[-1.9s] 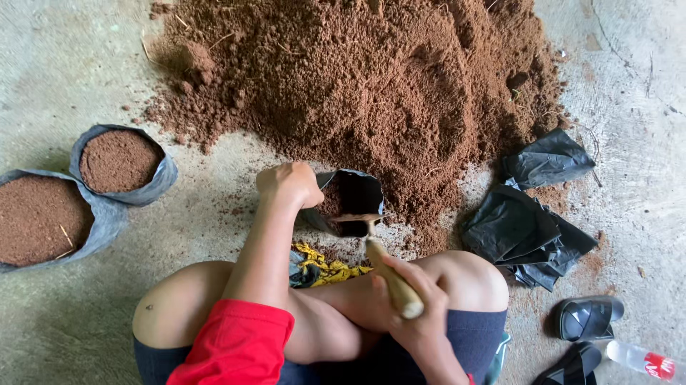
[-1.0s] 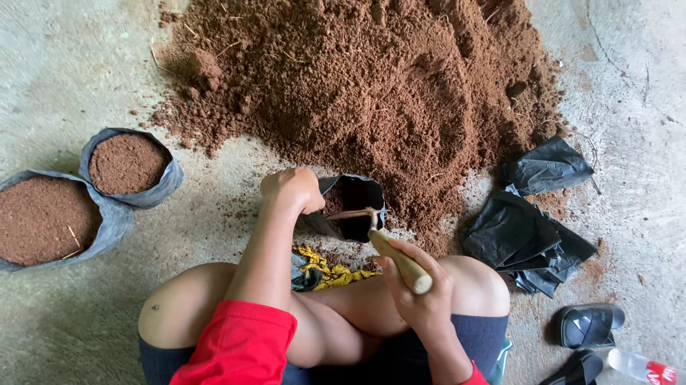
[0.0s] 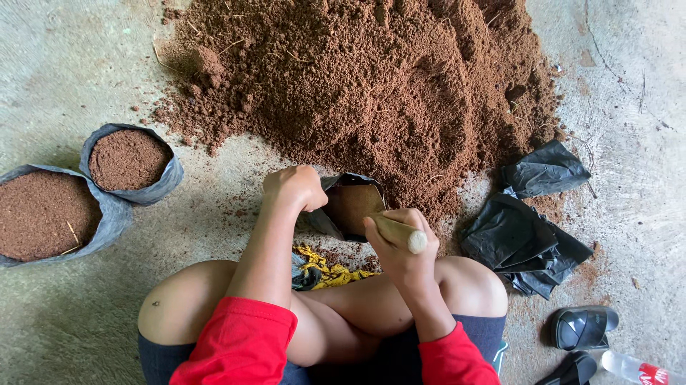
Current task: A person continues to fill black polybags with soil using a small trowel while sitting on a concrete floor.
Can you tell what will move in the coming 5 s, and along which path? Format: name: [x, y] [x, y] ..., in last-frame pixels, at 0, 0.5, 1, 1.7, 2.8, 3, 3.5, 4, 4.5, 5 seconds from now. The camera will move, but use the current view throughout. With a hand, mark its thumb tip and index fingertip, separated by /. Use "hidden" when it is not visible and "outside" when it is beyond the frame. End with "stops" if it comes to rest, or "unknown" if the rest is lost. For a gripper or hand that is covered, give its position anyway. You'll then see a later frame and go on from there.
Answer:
small trowel with wooden handle: [377, 217] [387, 217] [384, 220] [461, 187] [489, 243] [491, 228] [474, 214] [463, 191] [471, 197] [475, 197]
left hand: [316, 202]/[308, 204] [319, 205]/[303, 194] [319, 203]/[306, 189] [327, 173]/[308, 181] [332, 249]/[315, 267] [325, 247]/[301, 266] [330, 239]/[308, 257] [327, 228]/[305, 251] [331, 209]/[316, 239] [334, 206]/[319, 235]
right hand: [371, 218]/[386, 216] [378, 219]/[390, 225] [371, 231]/[380, 226] [495, 183]/[506, 191] [525, 249]/[519, 259] [513, 226]/[517, 233] [495, 211]/[496, 215] [475, 186]/[473, 187] [492, 189]/[498, 201] [501, 191]/[505, 198]

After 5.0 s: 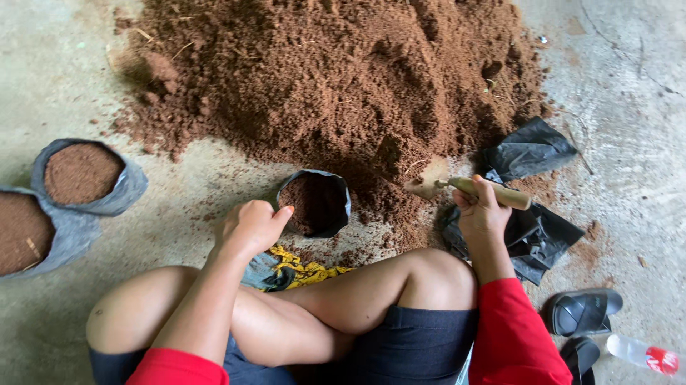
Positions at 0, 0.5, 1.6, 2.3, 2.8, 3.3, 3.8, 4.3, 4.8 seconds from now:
small trowel with wooden handle: [449, 184] [422, 192] [347, 210] [339, 218] [335, 235] [332, 221] [346, 223] [434, 171] [450, 174]
left hand: [287, 205]/[275, 236] [280, 212]/[274, 233] [276, 211]/[271, 219] [274, 209]/[271, 219] [279, 213]/[274, 230] [275, 209]/[271, 216] stops
right hand: [475, 176]/[480, 182] [455, 183]/[460, 187] [344, 215]/[349, 208] [329, 230]/[338, 221] [326, 258]/[329, 246] [327, 244]/[325, 238] [338, 250]/[343, 239] [441, 169]/[453, 165] [472, 163]/[478, 168]

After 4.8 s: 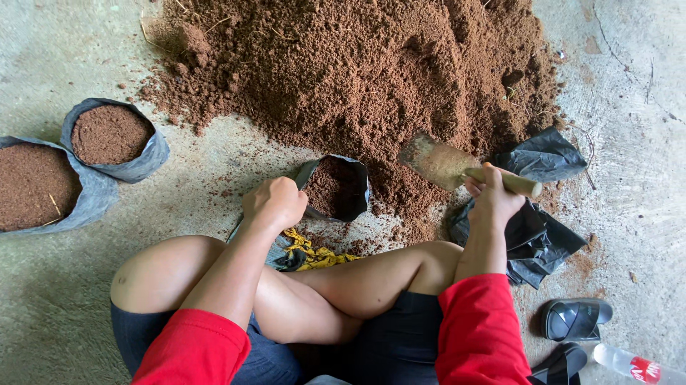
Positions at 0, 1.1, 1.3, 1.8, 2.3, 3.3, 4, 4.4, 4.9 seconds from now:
small trowel with wooden handle: [465, 172] [428, 159] [435, 158] [445, 163] [419, 186] [382, 191] [380, 199] [374, 203] [367, 223]
left hand: [299, 191]/[289, 199] [299, 191]/[295, 200] [300, 191]/[296, 201] [302, 184]/[293, 197] [297, 184]/[293, 196] [295, 186]/[293, 195] [187, 246]/[173, 231] [165, 252]/[128, 240] [275, 226]/[290, 207]
right hand: [488, 163]/[493, 168] [447, 152]/[450, 160] [456, 152]/[457, 160] [480, 159]/[480, 165] [447, 172]/[455, 177] [380, 191]/[384, 196] [380, 197]/[387, 193] [363, 204]/[374, 201] [368, 247]/[362, 235]

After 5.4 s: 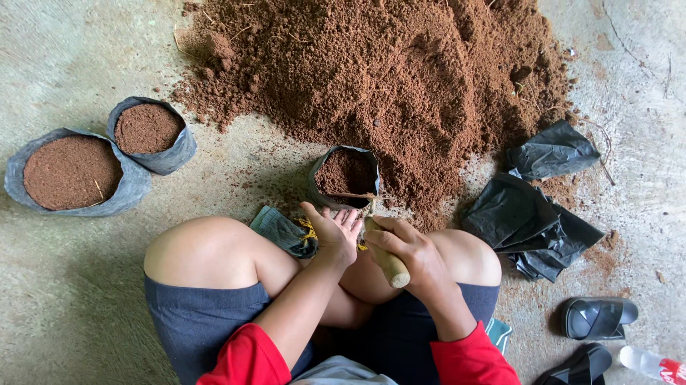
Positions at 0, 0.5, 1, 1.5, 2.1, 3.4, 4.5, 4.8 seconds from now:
small trowel with wooden handle: [371, 220] [363, 209] [364, 199] [364, 210] [363, 204] [386, 184] [459, 124] [448, 137]
left hand: [298, 198]/[324, 211] [301, 195]/[324, 207] [301, 197]/[325, 209] [300, 199]/[324, 210] [302, 198]/[322, 208] [299, 197]/[314, 199] [306, 198]/[323, 208] [304, 196]/[322, 208]
right hand: [369, 250]/[365, 237] [371, 264]/[360, 225] [364, 233]/[359, 218] [363, 242]/[358, 230] [367, 231]/[366, 231] [386, 206]/[387, 200] [469, 129]/[479, 131] [459, 137]/[469, 138]

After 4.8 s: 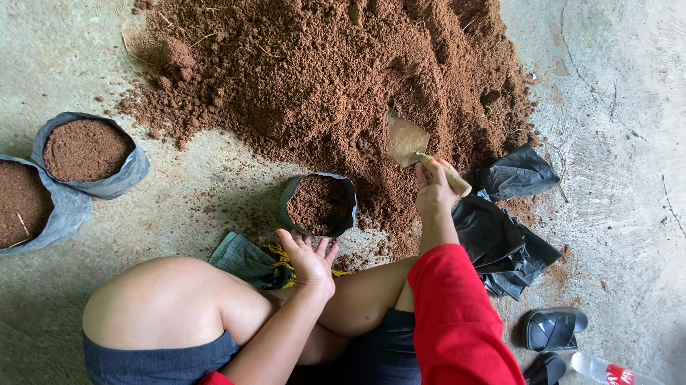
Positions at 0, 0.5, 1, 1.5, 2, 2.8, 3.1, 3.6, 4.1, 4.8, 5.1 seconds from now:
small trowel with wooden handle: [420, 156] [411, 166] [417, 166] [430, 164] [408, 201] [373, 203] [374, 205] [374, 214] [351, 224] [341, 247] [338, 225]
left hand: [272, 224]/[291, 231] [270, 223]/[290, 229] [272, 225]/[286, 227] [273, 224]/[287, 221] [268, 223]/[283, 217] [269, 222]/[284, 217] [270, 222]/[284, 218] [273, 224]/[288, 225] stops
right hand: [430, 157]/[441, 159] [424, 160]/[429, 166] [434, 165]/[435, 169] [456, 163]/[458, 166] [440, 192]/[446, 195] [369, 204]/[378, 198] [367, 212]/[375, 203] [372, 224]/[381, 215] [368, 301]/[355, 237] [346, 287]/[337, 269] [342, 284]/[335, 244]

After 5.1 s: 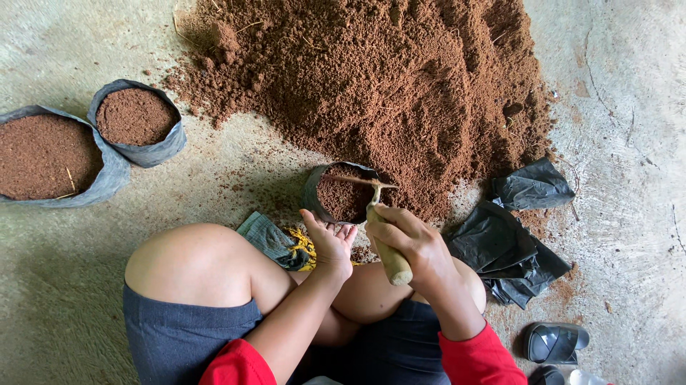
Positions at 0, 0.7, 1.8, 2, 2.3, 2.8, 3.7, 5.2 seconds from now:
small trowel with wooden handle: [374, 209] [378, 209] [468, 161] [461, 166] [449, 171] [438, 172] [447, 184] [406, 188]
right hand: [376, 262]/[368, 227] [386, 267]/[371, 224] [477, 162]/[488, 167] [470, 167]/[480, 170] [460, 169]/[468, 173] [453, 167]/[458, 174] [479, 183]/[480, 186] [401, 188]/[414, 182]

